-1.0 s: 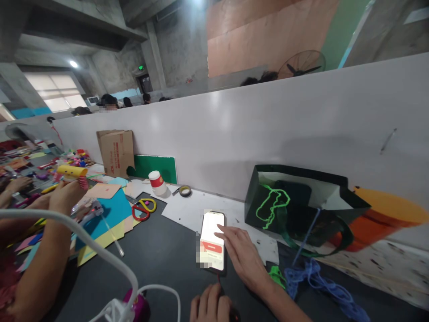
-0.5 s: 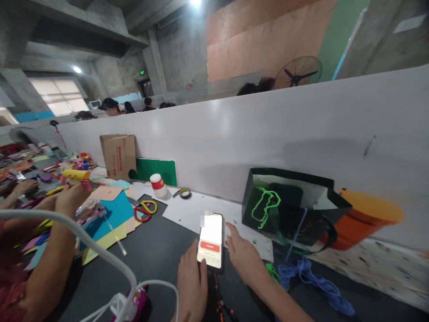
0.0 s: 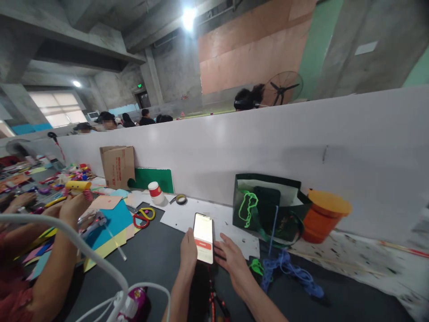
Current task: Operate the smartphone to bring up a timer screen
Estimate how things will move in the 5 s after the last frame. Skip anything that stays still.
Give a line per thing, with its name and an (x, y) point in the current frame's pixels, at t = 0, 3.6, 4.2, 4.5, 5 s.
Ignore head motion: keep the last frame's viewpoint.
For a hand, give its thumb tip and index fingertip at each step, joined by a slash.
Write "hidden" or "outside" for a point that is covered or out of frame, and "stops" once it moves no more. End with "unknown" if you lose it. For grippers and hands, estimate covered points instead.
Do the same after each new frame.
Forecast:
black smartphone with lit screen: (204, 238) outside outside outside outside
left hand: (194, 226)/(199, 230) (225, 277)/outside (223, 280)/(259, 294) (224, 283)/(257, 297) (228, 287)/(260, 302)
right hand: (220, 235)/(216, 233) (350, 319)/(297, 301) outside/(313, 308) outside/(301, 304) outside

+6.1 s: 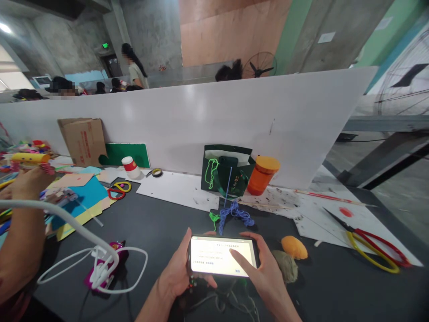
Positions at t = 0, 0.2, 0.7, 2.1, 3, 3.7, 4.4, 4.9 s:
right hand: (234, 247)/(241, 236) (235, 245)/(241, 237) (234, 248)/(241, 236) (245, 263)/(228, 249) (242, 265)/(225, 247) (240, 270)/(224, 256) (241, 269)/(224, 254) (243, 269)/(227, 251)

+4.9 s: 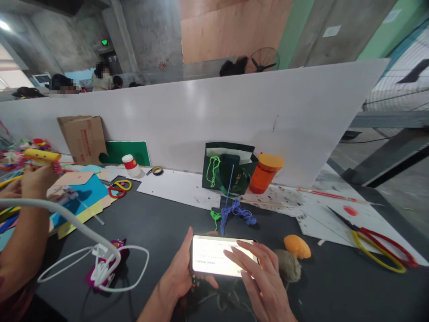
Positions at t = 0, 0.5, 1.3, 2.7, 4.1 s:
right hand: (246, 268)/(229, 251) (246, 269)/(229, 254) (243, 271)/(227, 255) (246, 272)/(229, 256) (247, 273)/(230, 259)

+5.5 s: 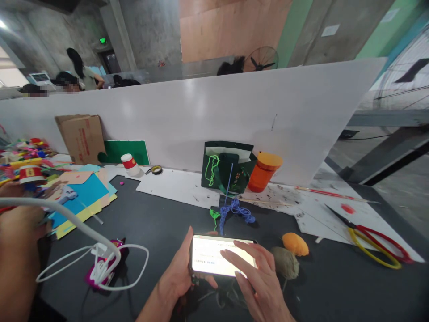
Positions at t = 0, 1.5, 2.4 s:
black smartphone with lit screen: (225, 256) (217, 243) (219, 244)
left hand: (194, 228)/(217, 236) (187, 228)/(206, 225) (190, 233)/(217, 238)
right hand: (242, 269)/(226, 253) (247, 243)/(240, 228) (255, 232)/(238, 223)

